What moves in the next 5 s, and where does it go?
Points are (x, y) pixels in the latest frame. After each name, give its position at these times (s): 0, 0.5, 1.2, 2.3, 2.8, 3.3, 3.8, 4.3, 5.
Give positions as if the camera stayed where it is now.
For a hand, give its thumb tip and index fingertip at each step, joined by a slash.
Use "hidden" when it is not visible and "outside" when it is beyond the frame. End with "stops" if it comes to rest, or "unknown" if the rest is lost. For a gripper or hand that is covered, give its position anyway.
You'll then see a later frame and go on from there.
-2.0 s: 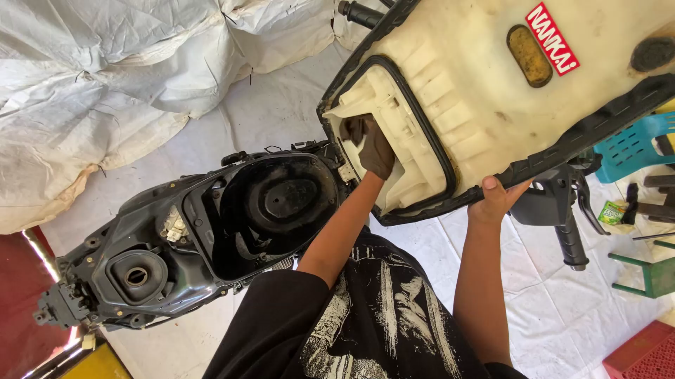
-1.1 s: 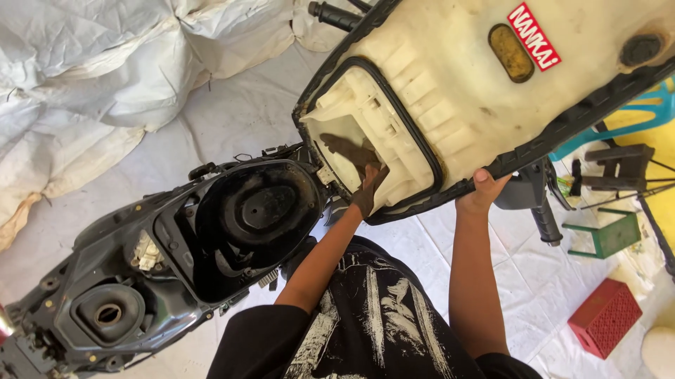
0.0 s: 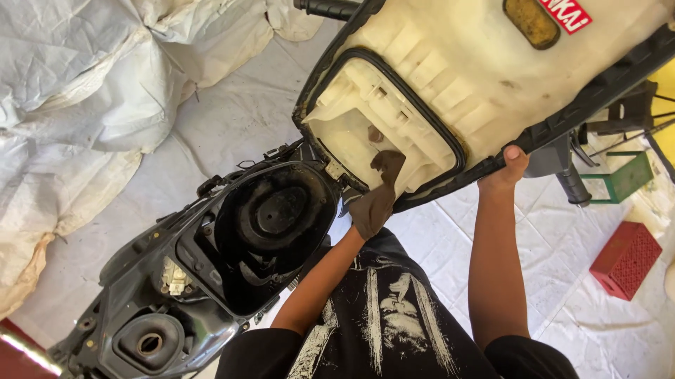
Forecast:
brown cleaning cloth: (378, 196) (366, 189) (373, 183) (339, 171) (349, 171) (350, 177) (368, 189) (362, 178) (365, 187)
scooter seat with cream underside and red sticker: (513, 38) (480, 40) (486, 43) (473, 44) (481, 41) (477, 45) (482, 40) stops
left hand: (385, 188)/(395, 180) (383, 196)/(384, 178) (380, 191)/(389, 176) (355, 188)/(353, 168) (365, 178)/(361, 158) (359, 199)/(367, 167) (380, 199)/(381, 177) (378, 185)/(380, 161) (374, 208)/(382, 179)
right hand: (510, 148)/(509, 109) (488, 150)/(493, 104) (493, 149)/(487, 104) (482, 151)/(486, 110) (483, 155)/(487, 111) (485, 156)/(489, 111) (488, 155)/(487, 107) (486, 151)/(482, 106) (487, 153)/(481, 107)

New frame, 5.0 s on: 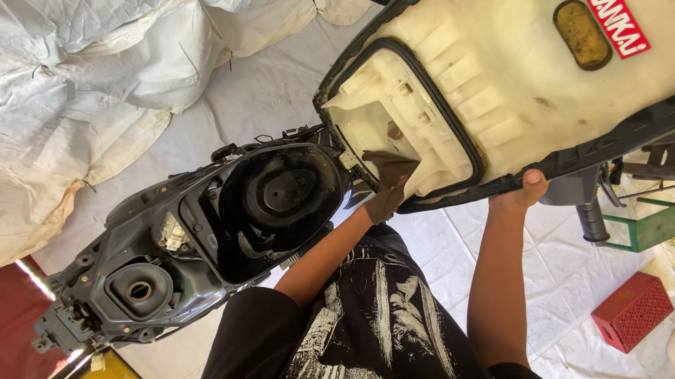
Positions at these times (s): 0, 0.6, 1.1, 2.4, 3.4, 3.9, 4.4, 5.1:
brown cleaning cloth: (389, 184) (389, 185) (383, 192) (381, 185) (352, 126) (323, 125) (357, 131) (375, 144)
scooter seat with cream underside and red sticker: (559, 52) (554, 49) (550, 56) (544, 54) (533, 43) (511, 45) (505, 52) (504, 48)
left hand: (394, 208)/(408, 181) (402, 191)/(408, 167) (406, 195)/(414, 176) (388, 190)/(401, 175) (326, 98)/(343, 73) (290, 108)/(321, 86) (345, 100)/(363, 76) (390, 122)/(407, 108)
right hand: (533, 172)/(536, 125) (529, 170)/(547, 126) (526, 177)/(548, 130) (518, 172)/(541, 126) (503, 167)/(530, 119) (487, 169)/(515, 130) (481, 173)/(513, 136) (483, 170)/(517, 130)

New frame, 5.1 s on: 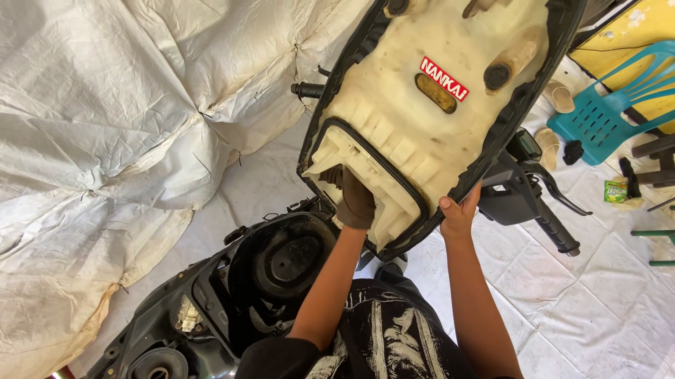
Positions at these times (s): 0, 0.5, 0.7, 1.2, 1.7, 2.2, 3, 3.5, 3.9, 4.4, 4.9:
brown cleaning cloth: (354, 198) (330, 196) (351, 208) (340, 202) (355, 218) (364, 246) (360, 233) (366, 250) (369, 242) (363, 245) (357, 244)
scooter seat with cream underside and red sticker: (428, 102) (429, 104) (429, 104) (429, 106) (431, 106) (429, 107) (431, 104) (429, 108) (425, 110) (428, 112) (422, 115)
left hand: (361, 177)/(375, 162) (325, 175)/(339, 168) (330, 183)/(345, 171) (337, 192)/(341, 178) (376, 232)/(368, 196) (378, 219)/(390, 209) (378, 215)/(386, 205) (378, 227)/(387, 228) (385, 234)/(379, 222) (378, 235)/(384, 216) (376, 221)/(379, 208)

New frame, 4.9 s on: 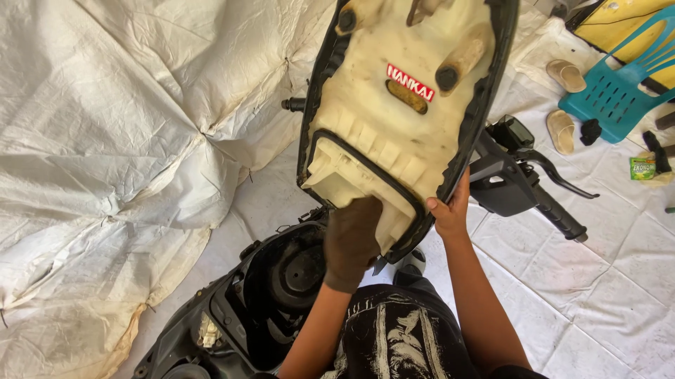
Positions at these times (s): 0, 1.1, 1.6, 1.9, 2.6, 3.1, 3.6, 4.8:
brown cleaning cloth: (351, 240) (380, 137) (390, 134) (359, 117) (366, 123) (369, 124) (366, 153) (388, 159)
scooter seat with cream underside and red sticker: (402, 104) (394, 107) (393, 110) (387, 112) (390, 108) (403, 114) (385, 131) (394, 118)
left hand: (368, 215)/(370, 202) (426, 146)/(416, 119) (412, 141)/(405, 111) (416, 130)/(387, 98) (404, 144)/(386, 110) (383, 141)/(373, 114) (386, 161)/(394, 135) (405, 162)/(400, 131)
right hand: (429, 201)/(453, 151) (416, 205)/(444, 159) (415, 207)/(442, 160) (414, 206)/(437, 161) (414, 210)/(442, 162) (432, 159)/(462, 123) (415, 86)/(425, 82) (430, 86)/(434, 75)

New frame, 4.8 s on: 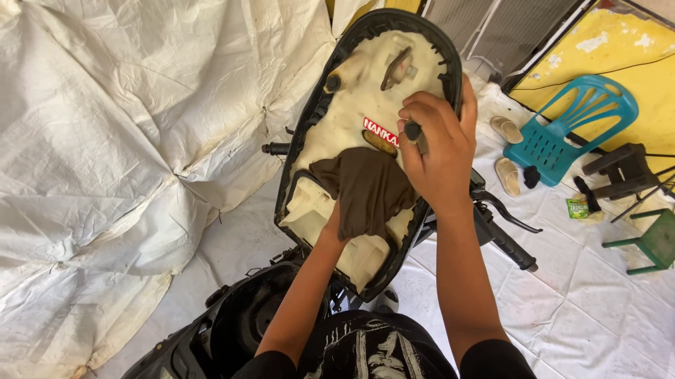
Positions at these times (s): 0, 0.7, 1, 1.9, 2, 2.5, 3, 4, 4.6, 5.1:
brown cleaning cloth: (366, 189) (339, 184) (340, 183) (362, 223) (353, 232) (379, 218) (382, 226) (356, 202) (351, 190) (358, 205)
scooter seat with cream underside and red sticker: (376, 149) (377, 151) (375, 151) (382, 147) (382, 150) (387, 152) (393, 151) (393, 151) (387, 149) (388, 152)
left hand: (381, 192)/(376, 165) (364, 177)/(350, 157) (370, 177)/(356, 163) (382, 232)/(385, 218) (385, 237)/(381, 227) (401, 207)/(402, 179) (405, 224)/(417, 198) (373, 186)/(360, 163) (363, 174)/(341, 151) (373, 191)/(359, 171)
right hand: (403, 125)/(406, 117) (403, 124)/(408, 116) (402, 127)/(404, 117) (406, 127)/(409, 116) (405, 132)/(409, 120) (407, 138)/(409, 125) (417, 137)/(412, 123) (418, 135)/(416, 121) (412, 135)/(411, 119) (409, 135)/(411, 119)

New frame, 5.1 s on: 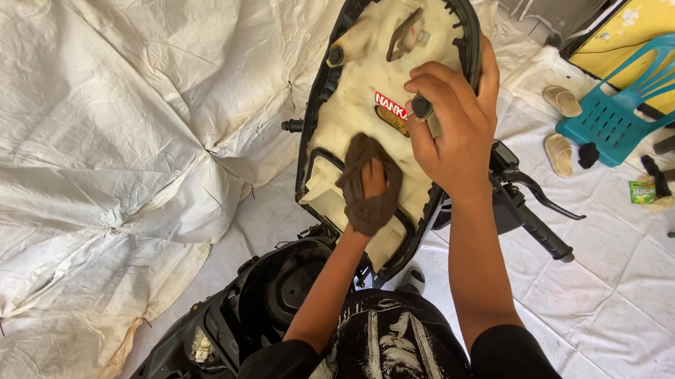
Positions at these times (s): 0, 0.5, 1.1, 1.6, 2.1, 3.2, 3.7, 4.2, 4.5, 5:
brown cleaning cloth: (369, 183) (331, 175) (359, 169) (362, 136) (366, 137) (364, 133) (375, 144) (366, 108) (374, 137) (392, 131)
scooter seat with cream underside and red sticker: (388, 127) (387, 127) (387, 134) (385, 134) (384, 132) (381, 140) (382, 144) (385, 145) stops
left hand: (386, 168)/(371, 146) (344, 161)/(327, 141) (374, 146)/(354, 121) (387, 121)/(366, 92) (388, 122)/(375, 99) (386, 114)/(366, 87) (406, 128)/(396, 105) (413, 105)/(405, 74) (412, 129)/(404, 103) (421, 113)/(427, 71)
right hand: (414, 107)/(414, 88) (413, 110)/(412, 91) (414, 112)/(417, 92) (416, 114)/(415, 92) (411, 116)/(409, 94) (405, 119)/(408, 99) (407, 120)/(410, 101) (407, 121)/(409, 102) (410, 123)/(411, 103) (413, 142)/(458, 85)

